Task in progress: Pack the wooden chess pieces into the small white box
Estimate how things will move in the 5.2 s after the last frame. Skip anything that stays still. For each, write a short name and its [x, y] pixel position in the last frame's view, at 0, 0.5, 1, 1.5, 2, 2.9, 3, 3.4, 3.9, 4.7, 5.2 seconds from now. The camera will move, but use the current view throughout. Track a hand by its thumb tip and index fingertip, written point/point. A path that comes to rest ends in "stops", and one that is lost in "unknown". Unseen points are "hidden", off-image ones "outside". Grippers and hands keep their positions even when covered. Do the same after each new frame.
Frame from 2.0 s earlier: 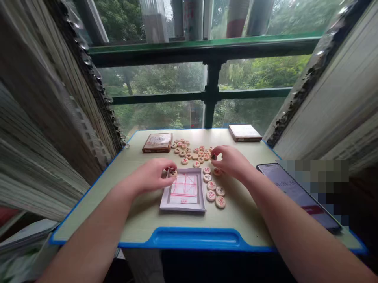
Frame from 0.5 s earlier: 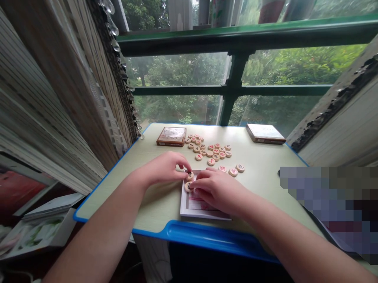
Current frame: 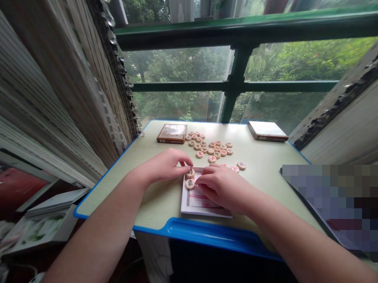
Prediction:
round wooden chess piece, black character: [242, 165] [242, 165] [242, 165] [242, 165] [242, 165] [242, 165] [242, 165] [242, 165] [236, 169] [234, 163] [235, 163]
left hand: [191, 169]/[194, 169] [191, 167]/[193, 168] [193, 176]/[196, 173] [193, 173]/[196, 172] [190, 176]/[195, 173] [189, 177]/[194, 172] [190, 177]/[194, 173] [192, 166]/[188, 169] [194, 165]/[191, 167] [194, 159]/[193, 161] [199, 167]/[200, 169]
right hand: [202, 185]/[201, 191] [202, 183]/[202, 189] [202, 183]/[202, 189] [200, 179]/[195, 181] [204, 172]/[202, 176] [208, 170]/[204, 172] [207, 170]/[204, 173] [247, 142]/[248, 147] [240, 165]/[234, 161] [237, 164]/[230, 159] [232, 161]/[233, 160]

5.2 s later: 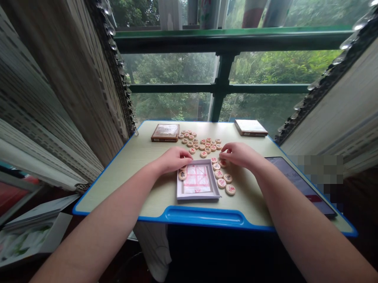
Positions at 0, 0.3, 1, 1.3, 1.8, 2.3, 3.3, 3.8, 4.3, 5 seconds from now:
round wooden chess piece, black character: [223, 156] [226, 153] [207, 157] [201, 173] [200, 173] [186, 171] [183, 172] [186, 170] stops
left hand: [191, 161]/[193, 163] [189, 155]/[190, 157] [191, 159]/[193, 158] [190, 160]/[193, 161] [189, 160]/[194, 161] [193, 161]/[194, 162] [189, 162]/[194, 160] [186, 164]/[194, 160] [181, 153]/[185, 152] [181, 153]/[184, 152]
right hand: [221, 154]/[222, 154] [227, 153]/[223, 150] [206, 161]/[204, 158] [200, 179]/[201, 178] [200, 180]/[198, 176] [190, 179]/[188, 175] [190, 171]/[186, 170] [192, 169]/[182, 166] [226, 148]/[215, 144] [220, 146]/[212, 148]

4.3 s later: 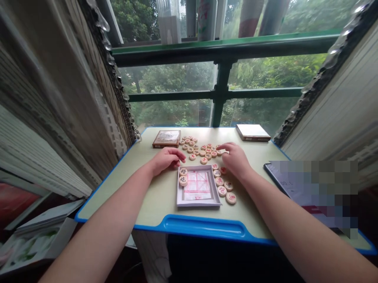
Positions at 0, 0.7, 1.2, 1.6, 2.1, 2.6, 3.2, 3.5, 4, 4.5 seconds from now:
small white box: [198, 186] [198, 186] [198, 186] [191, 191] [198, 190] [198, 188] [202, 186] [202, 184] [199, 185] [199, 185]
round wooden chess piece, black character: hidden hidden hidden hidden hidden hidden hidden hidden [200, 150] [196, 159]
left hand: [180, 160]/[185, 158] [181, 160]/[184, 159] [182, 151]/[191, 151] [187, 149]/[196, 149] [186, 150]/[197, 149] [191, 149]/[198, 148] [196, 154]/[197, 151] [196, 155]/[198, 153] [199, 152]/[200, 148] [198, 159]/[203, 150]
right hand: [226, 154]/[215, 150] [220, 152]/[213, 155] [217, 156]/[208, 158] [215, 154]/[209, 156] [202, 168]/[199, 172] [203, 167]/[201, 170] [202, 165]/[200, 167] [204, 163]/[200, 165] [203, 159]/[199, 148] [197, 165]/[195, 160]

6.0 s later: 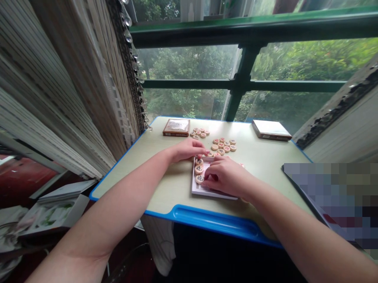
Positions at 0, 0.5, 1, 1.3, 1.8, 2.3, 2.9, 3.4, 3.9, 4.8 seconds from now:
round wooden chess piece, black character: hidden hidden hidden hidden hidden [223, 153] [223, 154] [230, 155] [207, 170] [198, 179]
left hand: [211, 154]/[206, 156] [210, 153]/[207, 156] [211, 153]/[206, 156] [207, 145]/[203, 148] [210, 151]/[210, 157] [206, 151]/[206, 151] [204, 151]/[205, 152] [209, 153]/[206, 156] [206, 154]/[203, 157] [207, 154]/[203, 159]
right hand: [203, 182]/[210, 184] [200, 181]/[209, 183] [199, 183]/[208, 184] [222, 147]/[223, 156] [233, 153]/[221, 152] [230, 153]/[221, 153] [226, 153]/[222, 152] [228, 154]/[230, 153] [208, 167]/[209, 167] [200, 185]/[198, 186]

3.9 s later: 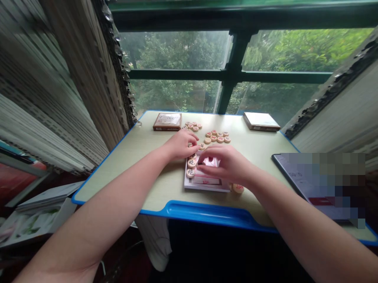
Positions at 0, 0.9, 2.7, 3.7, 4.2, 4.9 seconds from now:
round wooden chess piece, black character: [201, 164] [191, 173] [188, 173] stops
right hand: [201, 161]/[203, 160] [194, 179]/[191, 180] [200, 155]/[204, 161] [205, 147]/[200, 149] [203, 148]/[201, 154] [205, 152]/[206, 156]

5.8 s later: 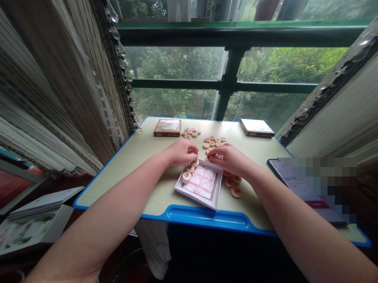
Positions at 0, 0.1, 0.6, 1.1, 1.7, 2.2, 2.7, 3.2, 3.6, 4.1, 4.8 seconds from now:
round wooden chess piece, black character: hidden hidden hidden [212, 156] [213, 155] [206, 159] [206, 162] [208, 161] [208, 162] [205, 172] [207, 175]
left hand: [195, 156]/[196, 159] [198, 161]/[194, 159] [197, 162]/[195, 160] [197, 161]/[195, 158] [196, 157]/[195, 159] [199, 158]/[196, 160] [200, 160]/[197, 161] [198, 159]/[195, 161] [197, 161]/[191, 160] [197, 165]/[191, 162] [196, 160]/[194, 161]
right hand: [211, 157]/[206, 159] [211, 157]/[206, 160] [211, 157]/[207, 159] [209, 158]/[210, 158] [210, 158]/[210, 156] [207, 161]/[202, 156] [207, 165]/[202, 158] [208, 163]/[203, 159] [207, 164]/[203, 159] [208, 175]/[199, 169] [209, 178]/[203, 175]

